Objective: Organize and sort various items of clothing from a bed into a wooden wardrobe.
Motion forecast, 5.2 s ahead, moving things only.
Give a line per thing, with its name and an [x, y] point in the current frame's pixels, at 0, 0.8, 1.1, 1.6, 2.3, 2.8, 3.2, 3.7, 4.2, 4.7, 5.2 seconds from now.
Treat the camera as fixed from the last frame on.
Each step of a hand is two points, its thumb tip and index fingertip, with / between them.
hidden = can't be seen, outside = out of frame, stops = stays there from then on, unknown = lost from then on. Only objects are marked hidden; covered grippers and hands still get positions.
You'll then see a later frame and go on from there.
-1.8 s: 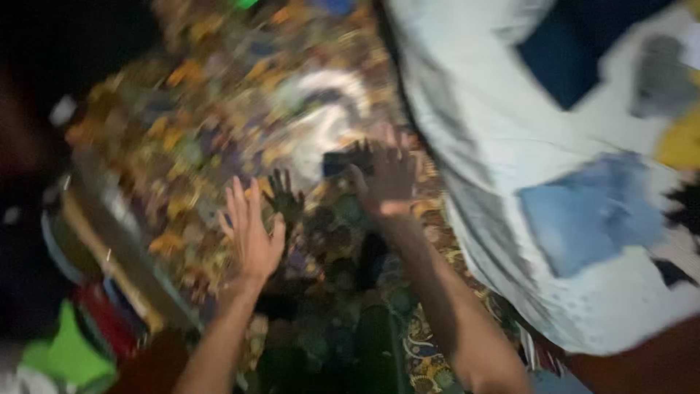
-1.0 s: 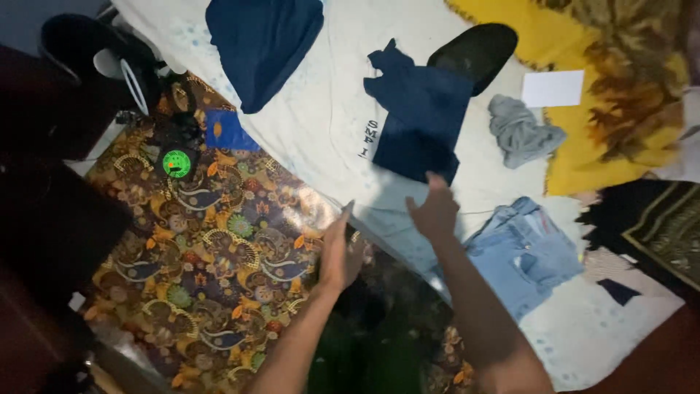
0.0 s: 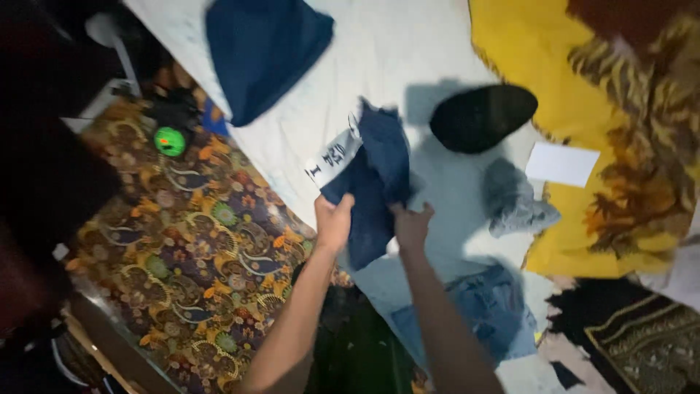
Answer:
navy track pants with white lettered stripe: [370, 184] outside outside outside outside outside hidden hidden hidden hidden hidden
left hand: [350, 197]/[351, 195] outside outside outside outside unknown
right hand: [394, 204]/[413, 199] outside/[45, 282] outside outside outside outside outside unknown

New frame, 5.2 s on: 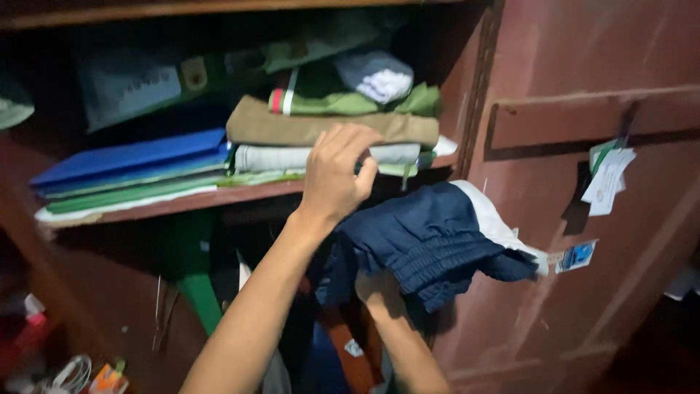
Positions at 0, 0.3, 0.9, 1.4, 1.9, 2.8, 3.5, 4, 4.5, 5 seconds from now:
navy track pants with white lettered stripe: [421, 243] [421, 220] [414, 172] [377, 121] [372, 133] [372, 114] [352, 106] [343, 78] [349, 92] [366, 104]
small white cloth: [375, 77] [375, 77] [394, 72] [280, 62] [260, 158] [272, 125] [268, 131] [266, 136] [261, 135] [231, 118]
left hand: [369, 157]/[376, 139] [396, 123]/[396, 112] [390, 95]/[392, 83] [258, 85]/[244, 84] [271, 83]/[273, 89] [274, 75]/[266, 66] [271, 72]/[267, 55] [291, 85]/[275, 52] [281, 91]/[290, 75] [235, 65]/[223, 65]
right hand: [356, 269]/[360, 253] [359, 225]/[364, 211] [368, 184]/[374, 167] [332, 105]/[369, 82] [322, 108]/[354, 85] [307, 65]/[320, 51] [375, 137]/[337, 91] [326, 89]/[325, 67] [387, 93]/[380, 86] [235, 116]/[250, 86]

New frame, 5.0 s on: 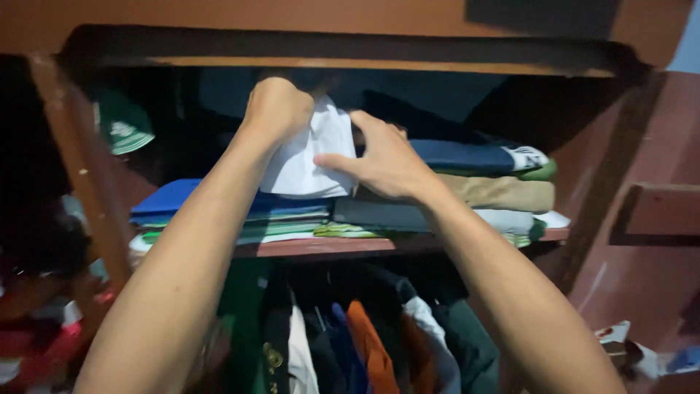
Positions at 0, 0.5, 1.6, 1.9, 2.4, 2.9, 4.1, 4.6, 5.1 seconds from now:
small white cloth: [312, 153] [273, 169] [275, 163] [275, 163] hidden hidden hidden hidden hidden
left hand: [320, 99]/[305, 98] [262, 149]/[238, 145] [403, 214]/[393, 160] [449, 282]/[446, 221] outside unknown
right hand: [323, 154]/[338, 123] [296, 153]/[318, 147] [406, 192]/[421, 154] [451, 258]/[474, 220] outside unknown

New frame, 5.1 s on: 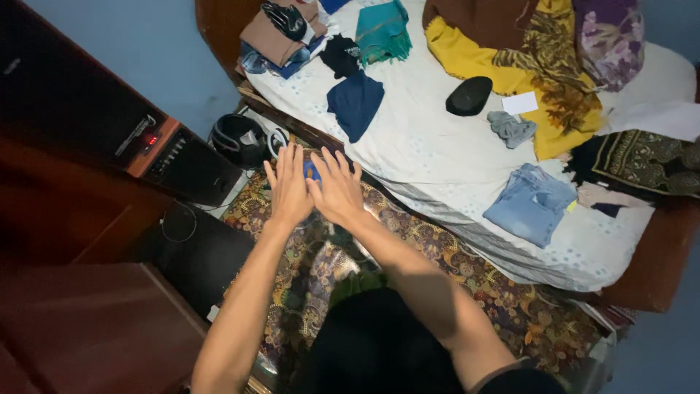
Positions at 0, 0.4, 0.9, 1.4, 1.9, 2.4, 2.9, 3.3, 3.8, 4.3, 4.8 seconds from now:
wooden wardrobe door: [93, 328] [93, 328] [93, 328] [93, 328] [93, 328] [93, 328] [93, 328] [93, 328] outside outside outside
left hand: [311, 181]/[297, 146] [297, 177]/[283, 143] [283, 152]/[267, 120] [254, 98]/[225, 66] [194, 86]/[157, 58] [50, 115]/outside outside outside outside outside outside
right hand: [309, 182]/[315, 153] [295, 178]/[299, 148] [279, 152]/[279, 122] [248, 92]/[243, 59] [186, 79]/[173, 46] [35, 116]/[9, 78] outside outside outside outside outside

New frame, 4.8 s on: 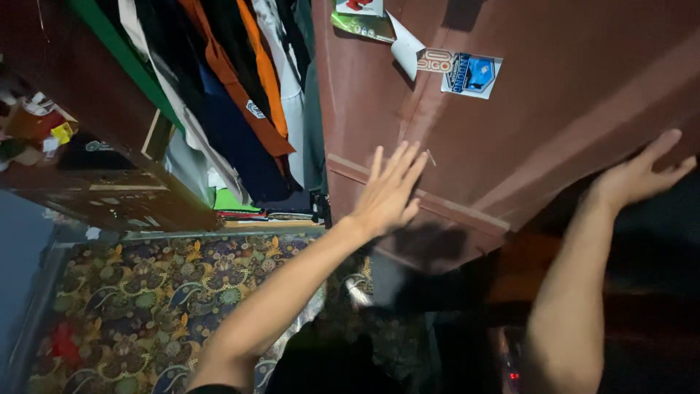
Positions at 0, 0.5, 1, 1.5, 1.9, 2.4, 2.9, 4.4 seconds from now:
wooden wardrobe door: [481, 115] [491, 160] [425, 235] [282, 194] [111, 156] [118, 116] [148, 71] [112, 67]
left hand: [415, 203]/[420, 150] [381, 245]/[391, 190] [272, 297]/[268, 243] [144, 286]/[129, 240] [41, 222]/[56, 208] [23, 154]/[6, 122] [50, 88]/[24, 72] [50, 82]/[42, 77]
right hand: [657, 144]/outside [621, 280]/[646, 289] outside [155, 366]/[183, 345] [2, 267]/outside [19, 137]/[27, 132] [25, 78]/[46, 82] [10, 69]/[41, 88]

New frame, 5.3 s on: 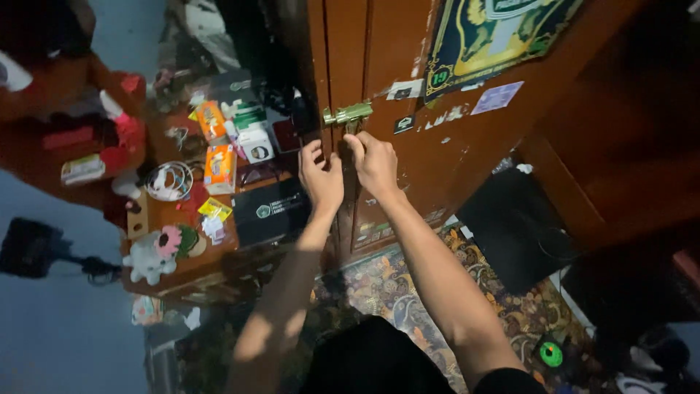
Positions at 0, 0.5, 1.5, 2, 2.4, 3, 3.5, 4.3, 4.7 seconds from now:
left hand: [336, 151]/[321, 139] [334, 165]/[322, 148] [485, 243]/[484, 210] [597, 333]/[611, 297] [581, 305]/[594, 268] [548, 272]/[557, 237] [573, 277]/[588, 244] outside outside
right hand: [348, 134]/[355, 143] [346, 145]/[357, 152] [508, 248]/[532, 224] [621, 350]/[662, 337] [602, 322]/[643, 308] [568, 286]/[595, 270] [594, 299]/[628, 286] outside outside

